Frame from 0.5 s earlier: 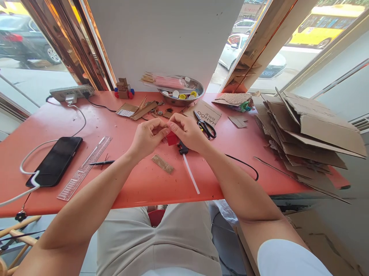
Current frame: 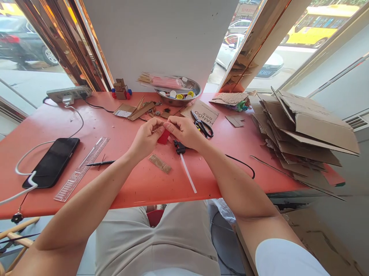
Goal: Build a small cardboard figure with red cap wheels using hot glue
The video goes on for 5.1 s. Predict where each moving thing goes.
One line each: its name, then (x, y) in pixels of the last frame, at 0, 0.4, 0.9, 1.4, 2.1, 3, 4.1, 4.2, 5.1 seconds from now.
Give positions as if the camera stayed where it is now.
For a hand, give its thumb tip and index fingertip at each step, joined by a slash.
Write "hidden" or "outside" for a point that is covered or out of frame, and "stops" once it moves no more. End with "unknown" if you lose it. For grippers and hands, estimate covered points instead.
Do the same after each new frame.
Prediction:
red and brown cardboard piece: (164, 133) (159, 131) (158, 121) (160, 120) (163, 125) (165, 128) (162, 126) (161, 124) (163, 128)
left hand: (175, 128)/(164, 131) (170, 125)/(159, 124) (170, 124)/(160, 123) (164, 121)/(155, 120) (172, 126)/(158, 124) (169, 128)/(161, 123) (171, 126)/(158, 125) (170, 124)/(155, 124) (164, 125)/(159, 124)
right hand: (158, 122)/(170, 131) (157, 130)/(167, 139) (160, 127)/(167, 140) (155, 122)/(162, 122) (159, 120)/(162, 120) (157, 125)/(161, 122) (162, 115)/(165, 122) (156, 122)/(163, 122) (164, 127)/(166, 122)

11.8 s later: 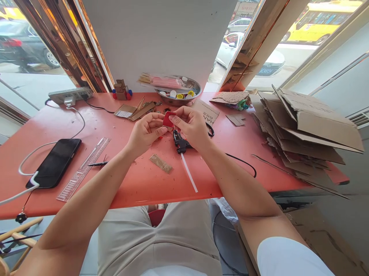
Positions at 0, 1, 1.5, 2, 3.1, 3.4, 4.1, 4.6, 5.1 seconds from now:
red and brown cardboard piece: (169, 120) (164, 126) (166, 132) (167, 130) (164, 123) (164, 127) (164, 129) (164, 129) (165, 126)
left hand: (175, 130)/(165, 120) (171, 123)/(160, 126) (178, 132)/(159, 130) (171, 133)/(160, 129) (172, 128)/(159, 124) (168, 126)/(159, 123) (163, 126)/(157, 124) (161, 124)/(159, 124) (171, 121)/(161, 126)
right hand: (162, 116)/(172, 121) (164, 124)/(161, 126) (162, 134)/(162, 133) (162, 127)/(166, 130) (161, 124)/(163, 122) (160, 125)/(164, 125) (163, 125)/(165, 125) (166, 125)/(161, 127) (159, 120)/(162, 124)

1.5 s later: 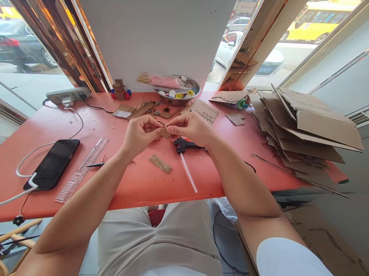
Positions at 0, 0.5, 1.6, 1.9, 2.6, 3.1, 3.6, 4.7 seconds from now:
red and brown cardboard piece: (165, 132) (166, 130) (163, 123) (163, 127) (163, 129) (164, 129) (164, 126) (161, 126)
left hand: (177, 132)/(158, 130) (171, 133)/(160, 129) (171, 128)/(158, 124) (167, 126)/(158, 123) (162, 126)/(156, 124) (161, 124)/(158, 124) (170, 121)/(160, 126) (169, 125)/(165, 127)
right hand: (161, 134)/(162, 133) (161, 127)/(165, 130) (160, 124)/(162, 122) (160, 125)/(163, 125) (162, 125)/(165, 125) (165, 125)/(160, 127) (158, 120)/(161, 124) (156, 124)/(163, 126)

